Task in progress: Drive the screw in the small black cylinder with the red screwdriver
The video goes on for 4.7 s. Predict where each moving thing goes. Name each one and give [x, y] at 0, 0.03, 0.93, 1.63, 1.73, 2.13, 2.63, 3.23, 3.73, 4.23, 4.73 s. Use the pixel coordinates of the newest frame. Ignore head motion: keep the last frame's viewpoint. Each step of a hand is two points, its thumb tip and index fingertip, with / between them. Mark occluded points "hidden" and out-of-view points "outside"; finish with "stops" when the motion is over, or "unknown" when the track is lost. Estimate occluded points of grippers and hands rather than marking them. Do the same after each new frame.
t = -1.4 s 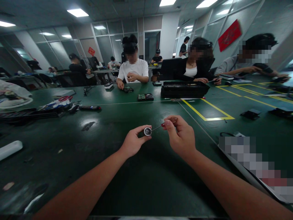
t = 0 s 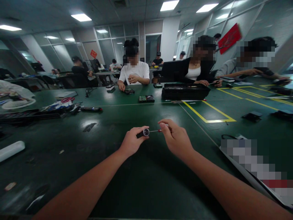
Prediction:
red screwdriver: [160, 130] [160, 130] [164, 126] [160, 126] [160, 127] [161, 129] [161, 130] [166, 124] [163, 126] [162, 126] [162, 130]
right hand: [161, 125]/[158, 124] [161, 125]/[158, 124] [169, 118]/[165, 123] [163, 121]/[161, 125] [161, 123]/[161, 127] [161, 124]/[160, 128] [162, 124]/[160, 124] [171, 117]/[167, 121] [165, 120]/[163, 123] [163, 121]/[163, 124] [162, 123]/[162, 128]

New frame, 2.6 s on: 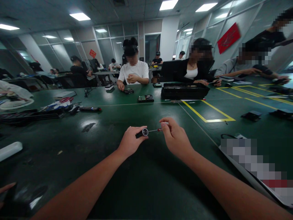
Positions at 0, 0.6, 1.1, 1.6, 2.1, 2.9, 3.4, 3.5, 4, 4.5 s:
red screwdriver: [160, 130] [166, 124] [162, 125] [161, 126] [161, 129] [160, 129] [165, 126] [165, 126] [161, 125] [160, 128]
right hand: [162, 123]/[159, 124] [171, 116]/[167, 121] [165, 120]/[163, 123] [162, 120]/[162, 123] [162, 123]/[161, 127] [162, 123]/[159, 124] [169, 117]/[166, 123] [170, 117]/[167, 122] [165, 120]/[162, 123] [163, 122]/[161, 128]

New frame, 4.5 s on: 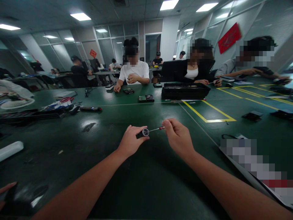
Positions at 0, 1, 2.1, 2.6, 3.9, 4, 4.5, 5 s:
red screwdriver: [161, 128] [160, 129] [162, 126] [161, 126] [165, 125] [166, 124] [162, 126] [160, 128]
right hand: [164, 122]/[161, 128] [164, 124]/[160, 122] [166, 120]/[163, 123] [164, 121]/[162, 124] [170, 117]/[167, 123] [171, 117]/[168, 122] [166, 120]/[163, 123] [163, 127]/[160, 126]

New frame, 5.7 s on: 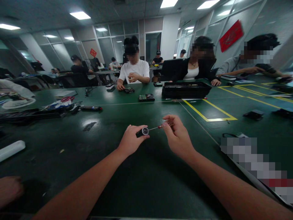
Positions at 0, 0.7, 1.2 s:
right hand: [163, 123]/[161, 119] [170, 118]/[166, 120] [164, 122]/[161, 125]

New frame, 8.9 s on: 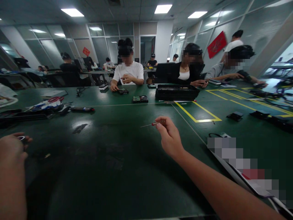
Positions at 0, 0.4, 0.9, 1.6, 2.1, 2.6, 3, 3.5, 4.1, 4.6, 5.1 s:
small black cylinder with silver rim: [21, 139] [98, 121] [142, 132] [141, 136] [139, 134] stops
red screwdriver: [154, 124] [154, 129] [162, 129] [157, 125] [155, 126] [153, 130] [153, 129] [154, 129] [159, 125] [155, 125] [153, 129]
left hand: [22, 136]/[28, 136] [103, 123]/[102, 116] [148, 137]/[147, 128] [146, 140]/[147, 131] [144, 138]/[144, 128] stops
right hand: [157, 124]/[154, 121] [154, 124]/[155, 126] [165, 120]/[163, 124] [159, 121]/[158, 121] [158, 122]/[156, 123] [155, 124]/[153, 130] [155, 127]/[150, 124] [154, 127]/[151, 122] [162, 118]/[159, 124] [159, 120]/[156, 124] [154, 126]/[152, 127]

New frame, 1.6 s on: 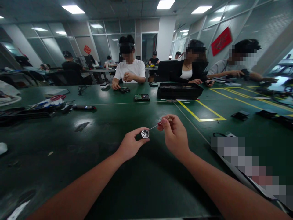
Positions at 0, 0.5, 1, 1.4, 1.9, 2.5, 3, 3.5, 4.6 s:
small black cylinder with silver rim: [143, 134] [141, 133] [140, 133] [138, 131] stops
red screwdriver: [160, 123] [158, 125] [156, 129] [155, 128] [157, 128] [162, 124] [158, 124] [155, 128] [154, 128]
left hand: [148, 139]/[149, 129] [146, 137]/[146, 127] [144, 137]/[145, 128] [142, 136]/[143, 126] stops
right hand: [162, 120]/[161, 120] [161, 121]/[159, 121] [158, 123]/[156, 129] [158, 125]/[153, 123] [157, 126]/[154, 121] [165, 116]/[162, 122] [162, 119]/[159, 122] [156, 125]/[154, 126] [157, 125]/[154, 120]

